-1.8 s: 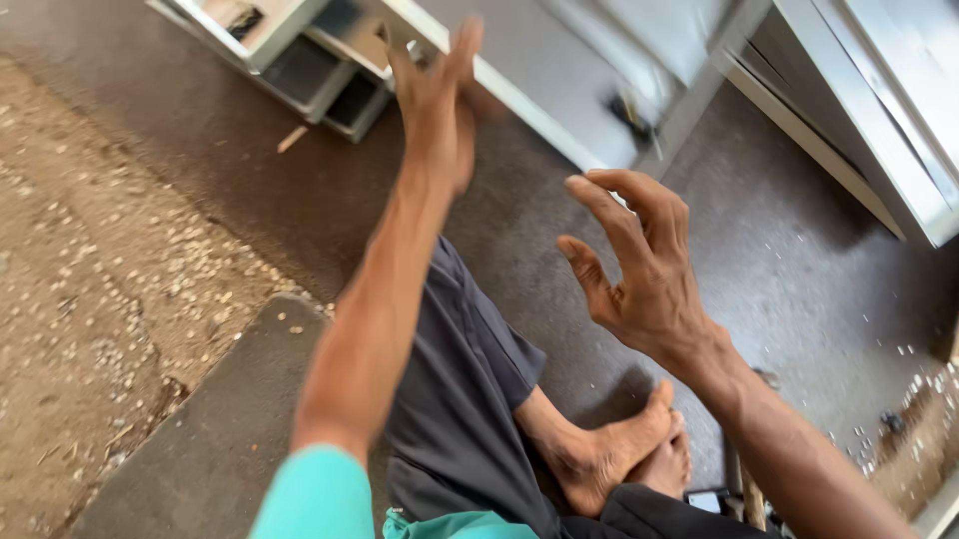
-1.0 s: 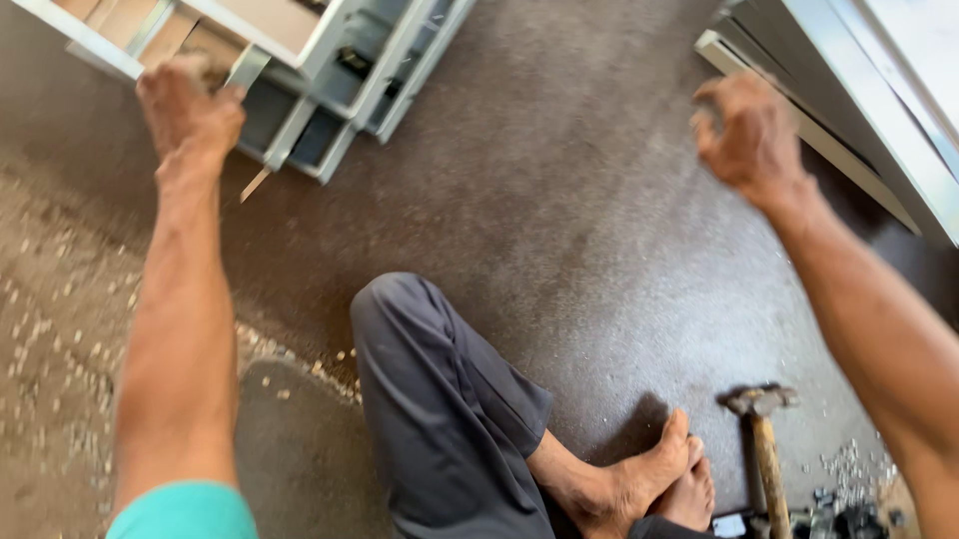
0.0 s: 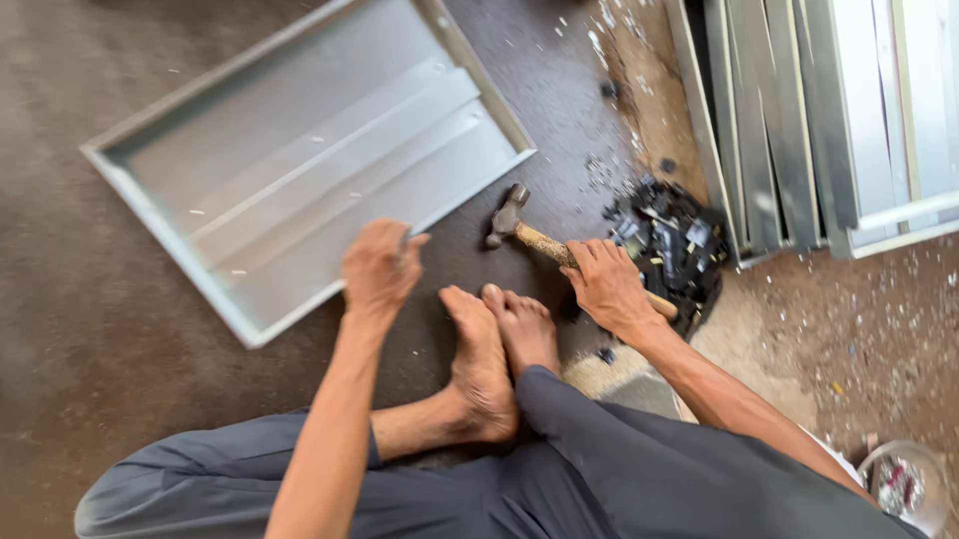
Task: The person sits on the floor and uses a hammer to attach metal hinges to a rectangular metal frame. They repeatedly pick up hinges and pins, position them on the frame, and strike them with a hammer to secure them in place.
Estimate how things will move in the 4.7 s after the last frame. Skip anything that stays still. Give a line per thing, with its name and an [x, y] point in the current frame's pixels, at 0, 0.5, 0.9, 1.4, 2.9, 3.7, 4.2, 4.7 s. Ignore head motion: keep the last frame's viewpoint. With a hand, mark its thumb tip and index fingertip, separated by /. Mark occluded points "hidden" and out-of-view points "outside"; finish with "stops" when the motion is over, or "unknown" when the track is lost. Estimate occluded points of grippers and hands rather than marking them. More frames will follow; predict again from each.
rectangular ribbed metal tray: [312, 168] [312, 168] [312, 168] [312, 168] [295, 160] [295, 194] stops
wooden-handled hammer: [562, 255] [579, 303] [579, 303] [579, 303] [579, 303] [579, 303] [568, 304] [515, 192]
black hinge with brass pin: hidden [703, 197] [622, 250] [435, 206] [413, 74] [435, 85] [435, 107] [429, 114]
left hand: [421, 240]/[403, 235] [453, 271]/[449, 268] [587, 268]/[581, 240] [428, 235]/[400, 210] [413, 153]/[400, 131] [421, 147]/[413, 128] stops
right hand: [563, 276]/[572, 247] [697, 207]/[699, 190] [620, 248]/[618, 232] [592, 214]/[596, 210] [441, 151]/[458, 145] [527, 255]/[546, 229] [589, 338]/[609, 323] [541, 238]/[551, 249]

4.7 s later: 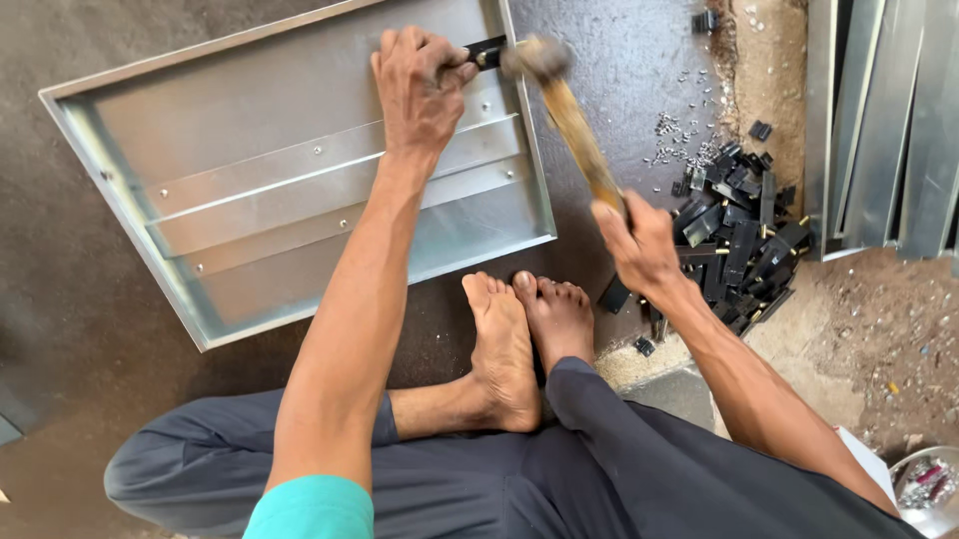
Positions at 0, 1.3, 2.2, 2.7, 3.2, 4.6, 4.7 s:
wooden-handled hammer: [574, 132] [719, 139] [696, 71] [639, 44] [705, 113] [687, 31] [709, 29]
black hinge with brass pin: [484, 54] [468, 33] stops
thin silver punch: hidden hidden outside outside [521, 165] [597, 204] [597, 204]
thick steel cylinder punch: [657, 261] [657, 261] [657, 261] [657, 261] [657, 261] outside outside
left hand: [468, 61]/[457, 57] [636, 327]/[637, 316] [472, 7]/outside [471, 14]/outside [582, 202]/[594, 196] [458, 12]/outside [463, 14]/outside
right hand: [601, 200]/[610, 210] [720, 187]/[710, 221] [710, 166]/[680, 196] [636, 131]/[637, 162] [706, 176]/[693, 216] [680, 140]/[659, 166] [686, 138]/[656, 156]

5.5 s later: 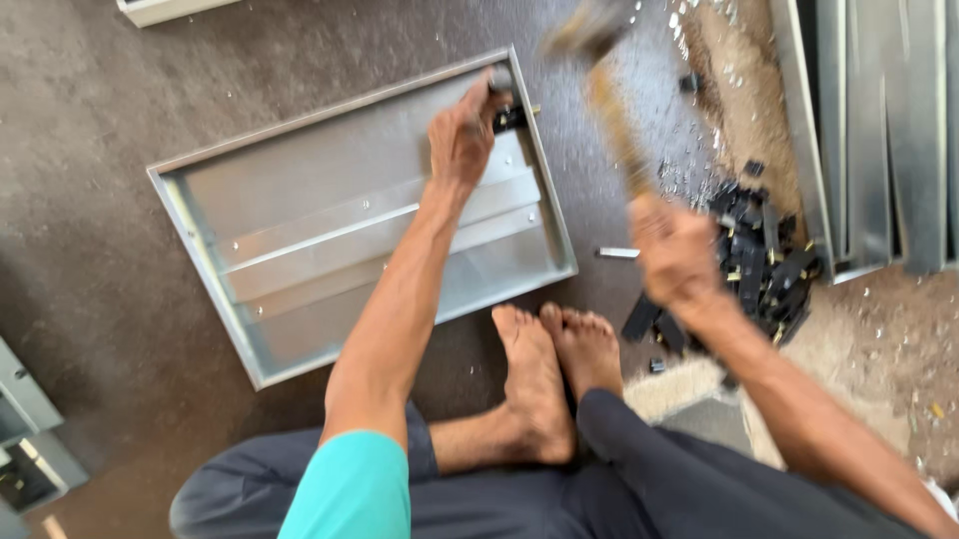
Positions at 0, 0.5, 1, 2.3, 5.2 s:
rectangular ribbed metal tray: [364, 217] [364, 217] [364, 217] [396, 241] hidden
wooden-handled hammer: [617, 123] [629, 127] [738, 127] [738, 127] [774, 147]
black hinge with brass pin: [511, 118] [511, 118] [532, 114] hidden hidden
thick steel cylinder punch: [499, 84] [494, 93] [699, 149] stops
left hand: [499, 98]/[496, 71] [501, 110]/[504, 89] [502, 132]/[493, 113] [497, 304]/[480, 301] unknown
right hand: [645, 205]/[647, 235] [656, 184]/[683, 217] [676, 180]/[692, 162] [691, 230]/[707, 220] [665, 224]/[648, 240]

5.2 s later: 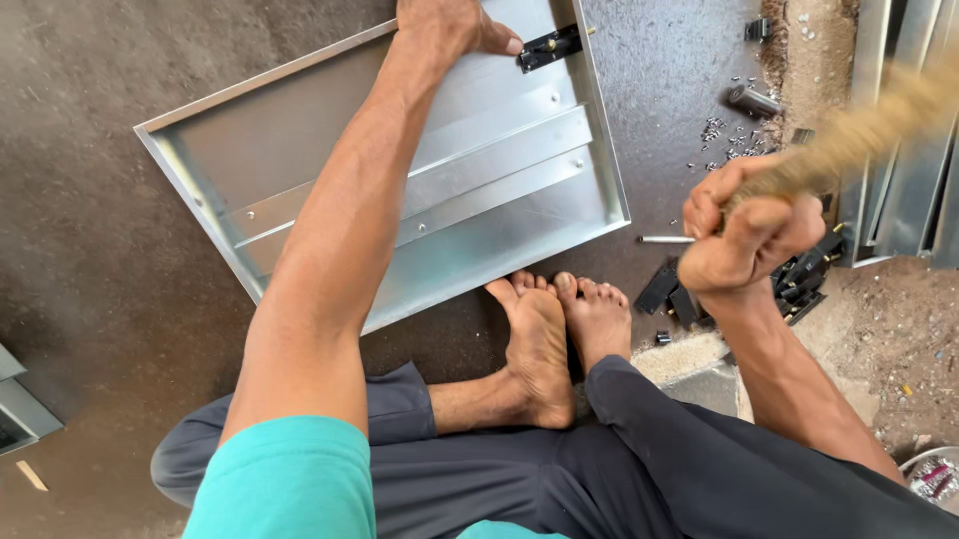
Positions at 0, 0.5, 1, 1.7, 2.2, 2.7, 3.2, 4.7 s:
rectangular ribbed metal tray: hidden [402, 147] [376, 181] [479, 59] [295, 170] stops
wooden-handled hammer: [854, 138] [818, 139] [671, 87] [696, 137] stops
black hinge with brass pin: hidden [554, 47] [224, 283] stops
black hinge with brass pin: hidden hidden hidden hidden hidden [737, 274] [549, 144] [488, 155]
right hand: [699, 209]/[674, 224] [650, 194]/[653, 195] [684, 145]/[708, 143] [585, 210]/[579, 176] [589, 252]/[596, 229] [720, 269]/[718, 261] [662, 242]/[670, 233] [532, 134]/[536, 117]

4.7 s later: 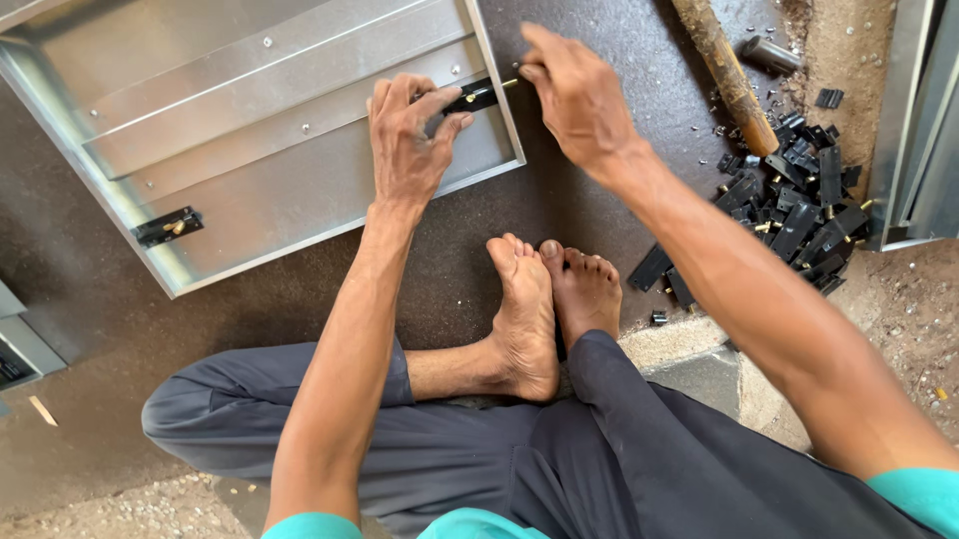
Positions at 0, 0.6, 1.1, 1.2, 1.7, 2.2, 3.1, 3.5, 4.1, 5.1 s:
rectangular ribbed metal tray: [262, 105] [287, 102] [279, 114] stops
wooden-handled hammer: [719, 63] [719, 63] [706, 25] [704, 38] [572, 120] [608, 111] [669, 158] [607, 137] [666, 217] [660, 199]
black hinge with brass pin: [472, 97] [503, 77] [509, 71] [507, 75] [497, 85] [480, 98] [509, 118] stops
thin silver punch: [657, 222] [657, 222] [657, 222] [657, 222] [657, 222] [657, 222] [515, 71] [513, 69] [611, 201] [611, 201]
thick steel cylinder punch: [770, 55] [770, 55] [770, 55] [770, 55] [770, 55] [770, 55] [770, 55] [770, 55] [770, 55] [523, 54]
left hand: [476, 118]/[463, 88] [498, 95]/[486, 77] [501, 87]/[487, 73] [498, 89]/[485, 77] [496, 88]/[480, 94] [481, 98]/[470, 78] [516, 68]/[521, 37] [507, 69]/[520, 43] [595, 120]/[598, 89] [512, 67]/[518, 34]
right hand: [521, 72]/[527, 52] [532, 91]/[552, 81] [711, 63]/[742, 53] [713, 70]/[729, 71] [597, 174]/[611, 196] [634, 177]/[635, 203] [695, 225]/[682, 260] [651, 220]/[655, 218] [683, 267]/[692, 288] [681, 251]/[674, 282]

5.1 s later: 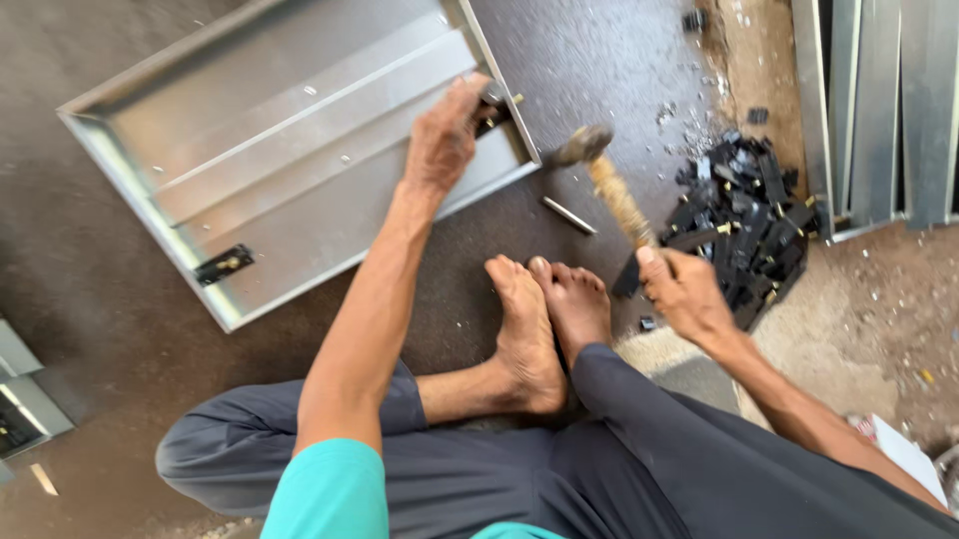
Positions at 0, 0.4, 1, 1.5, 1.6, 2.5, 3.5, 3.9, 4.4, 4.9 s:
rectangular ribbed metal tray: [300, 135] [300, 135] [300, 135] [300, 135] [300, 135] [254, 168] [319, 158] stops
wooden-handled hammer: [617, 199] [631, 135] [598, 176] [697, 208] [697, 208] [697, 208] [556, 156] [563, 146] [537, 156] [560, 144]
black hinge with brass pin: [493, 115] [493, 115] [493, 115] [535, 111] [530, 100] hidden [484, 95] stops
thick steel cylinder punch: [490, 96] [494, 108] [474, 105] [593, 213] stops
left hand: [481, 113]/[484, 85] [487, 113]/[491, 93] [465, 114]/[472, 91] [494, 149]/[482, 127] [485, 146]/[473, 124] [451, 131]/[399, 99] [479, 194]/[462, 186] stops
right hand: [645, 251]/[645, 283] [620, 203]/[629, 216] [621, 241]/[629, 233] [705, 180]/[717, 172] [683, 144]/[697, 128] [502, 128]/[504, 74] [604, 221]/[614, 244] [602, 209]/[611, 239] [591, 210]/[603, 234] [600, 211]/[611, 237]

